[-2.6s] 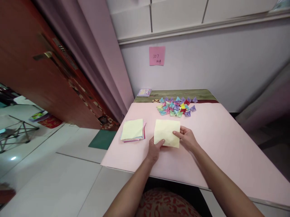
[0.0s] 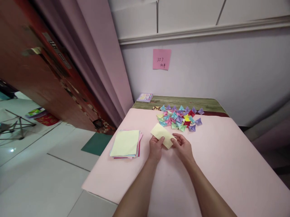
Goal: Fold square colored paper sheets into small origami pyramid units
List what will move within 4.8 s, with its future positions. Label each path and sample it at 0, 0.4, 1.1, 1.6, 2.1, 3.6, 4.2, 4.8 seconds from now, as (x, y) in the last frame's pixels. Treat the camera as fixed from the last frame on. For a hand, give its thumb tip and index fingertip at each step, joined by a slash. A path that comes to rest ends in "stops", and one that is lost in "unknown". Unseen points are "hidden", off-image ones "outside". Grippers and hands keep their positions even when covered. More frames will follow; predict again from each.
pale yellow paper sheet: (163, 135) (165, 134) (168, 133) (175, 134) (168, 136) (168, 134) (168, 135) (169, 137)
left hand: (165, 136)/(163, 133) (169, 137)/(168, 134) (172, 140)/(171, 137) (167, 137)/(163, 133) (165, 135)/(165, 133) (169, 137)/(167, 132) (168, 137)/(168, 133) (166, 136)/(165, 133)
right hand: (172, 138)/(173, 135) (173, 138)/(176, 137) (175, 137)/(176, 133) (174, 137)/(176, 140) (174, 137)/(174, 134) (173, 139)/(175, 131) (173, 139)/(172, 134) (169, 143)/(171, 140)

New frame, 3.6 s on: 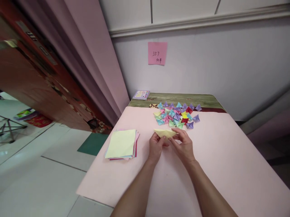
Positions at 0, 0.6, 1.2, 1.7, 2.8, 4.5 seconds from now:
left hand: (167, 136)/(164, 131) (166, 137)/(166, 132) (164, 135)/(163, 132) (162, 135)/(163, 131) (170, 139)/(173, 139) (168, 139)/(167, 138)
right hand: (171, 138)/(172, 130) (171, 138)/(170, 133) (167, 142)/(169, 139) (169, 143)/(169, 140) (172, 139)/(171, 138) (173, 138)/(174, 134)

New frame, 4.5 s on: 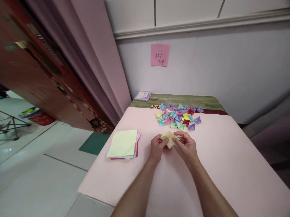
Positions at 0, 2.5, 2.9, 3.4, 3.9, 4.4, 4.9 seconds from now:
right hand: (174, 138)/(175, 135) (172, 140)/(175, 130) (171, 142)/(171, 137) (171, 140)/(171, 140) (171, 140)/(171, 142) (172, 140)/(172, 142) (174, 139)/(172, 133)

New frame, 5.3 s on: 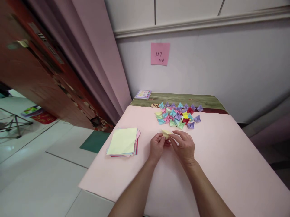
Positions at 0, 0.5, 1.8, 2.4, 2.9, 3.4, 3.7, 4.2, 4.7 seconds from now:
left hand: (167, 137)/(167, 136) (170, 140)/(172, 140) (169, 139)/(167, 140) (171, 140)/(170, 141) (166, 136)/(169, 140) (167, 137)/(170, 139) (170, 138)/(173, 139) (169, 138)/(171, 139) (169, 138)/(171, 138)

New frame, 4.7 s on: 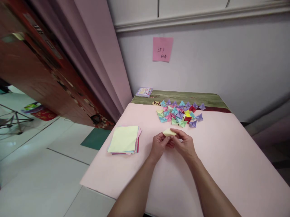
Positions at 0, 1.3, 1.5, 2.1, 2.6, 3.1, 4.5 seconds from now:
pale yellow paper sheet: (169, 133) (167, 134) (168, 135) (170, 138) (174, 139) (170, 136) (170, 139)
left hand: (172, 136)/(173, 136) (171, 136)/(166, 134) (170, 138)/(167, 131) (172, 141)/(171, 132) (173, 138)/(171, 139) stops
right hand: (172, 136)/(171, 130) (173, 135)/(170, 132) (171, 136)/(171, 135) (171, 138)/(172, 140) (177, 136)/(177, 139) (172, 136)/(172, 135) (172, 138)/(171, 141)

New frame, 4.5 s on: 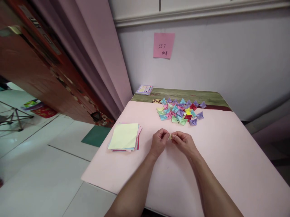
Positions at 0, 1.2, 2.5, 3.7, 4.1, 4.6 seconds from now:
pale yellow paper sheet: (170, 137) (170, 139) (171, 139) (171, 138) (170, 138) (191, 121)
left hand: (170, 134)/(169, 137) (165, 130)/(166, 130) (165, 139)/(168, 138) (168, 135)/(168, 137) (157, 127)/(160, 128) (158, 128)/(162, 130)
right hand: (172, 136)/(171, 138) (173, 133)/(171, 133) (174, 142)/(174, 143) (173, 143)/(172, 142) (175, 141)/(173, 141) (185, 130)/(184, 127)

